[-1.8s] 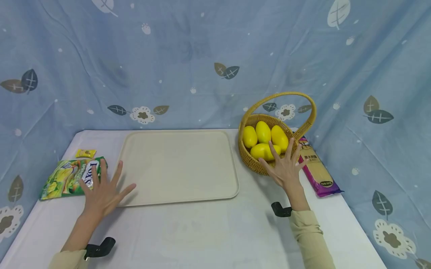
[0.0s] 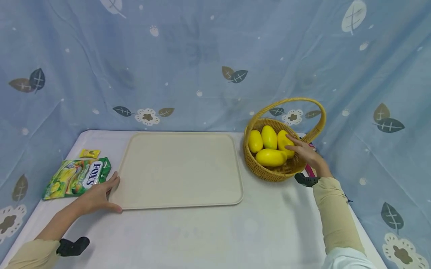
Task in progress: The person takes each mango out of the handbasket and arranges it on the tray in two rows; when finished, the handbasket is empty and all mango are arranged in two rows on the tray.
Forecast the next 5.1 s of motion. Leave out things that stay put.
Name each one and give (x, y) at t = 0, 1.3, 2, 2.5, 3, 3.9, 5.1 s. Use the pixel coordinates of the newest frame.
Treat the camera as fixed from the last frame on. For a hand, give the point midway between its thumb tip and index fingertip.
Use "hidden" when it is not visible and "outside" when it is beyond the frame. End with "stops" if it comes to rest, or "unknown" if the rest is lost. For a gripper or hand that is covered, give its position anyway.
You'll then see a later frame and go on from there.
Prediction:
yellow mango: (285, 142) (282, 140) (285, 136) (286, 135) (286, 136) (280, 142) (242, 159)
right hand: (288, 140) (282, 141) (286, 135) (290, 133) (295, 134) (291, 139) (250, 156)

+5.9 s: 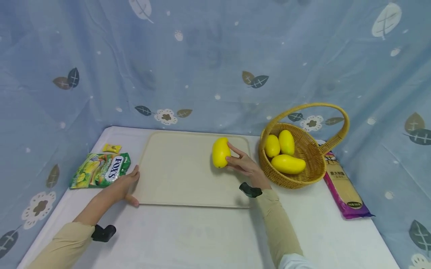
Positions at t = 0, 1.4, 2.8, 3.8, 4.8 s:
yellow mango: (221, 152) (175, 143) stops
right hand: (229, 151) (180, 140) (177, 139) (192, 137) (218, 148)

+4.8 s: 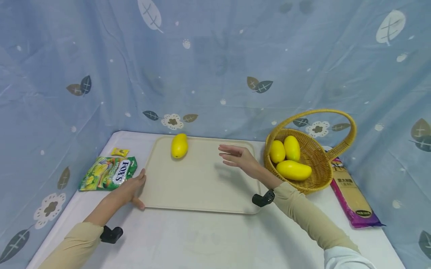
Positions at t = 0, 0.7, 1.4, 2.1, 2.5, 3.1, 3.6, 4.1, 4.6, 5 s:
right hand: (223, 152) (287, 154) (291, 135) (306, 146) (301, 144) unknown

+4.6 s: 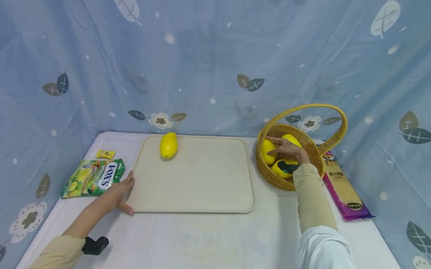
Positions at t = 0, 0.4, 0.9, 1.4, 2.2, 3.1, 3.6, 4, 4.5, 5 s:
yellow mango: (269, 151) (271, 149) (273, 147) (276, 145) (278, 157) (260, 170) (237, 171) (226, 167) (217, 153) (209, 149)
right hand: (269, 145) (275, 142) (279, 141) (284, 141) (288, 151) (268, 163) (244, 167) (233, 162) (224, 150) (214, 144)

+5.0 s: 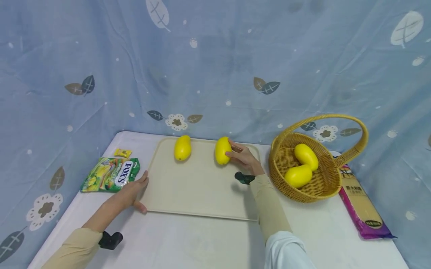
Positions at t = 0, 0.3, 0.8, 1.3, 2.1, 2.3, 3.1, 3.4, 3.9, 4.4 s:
right hand: (228, 147) (223, 145) (224, 144) (222, 146) (221, 147) (221, 146) (233, 146) (246, 153) (313, 167) (303, 163)

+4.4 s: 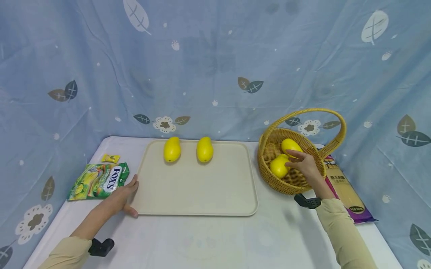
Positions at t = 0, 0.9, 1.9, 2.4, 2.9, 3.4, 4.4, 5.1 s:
yellow mango: (281, 166) (278, 165) (279, 161) (279, 158) (281, 158) (279, 164) (251, 181) (235, 182)
right hand: (289, 158) (282, 161) (287, 157) (289, 156) (291, 156) (290, 163) (259, 179) (242, 182)

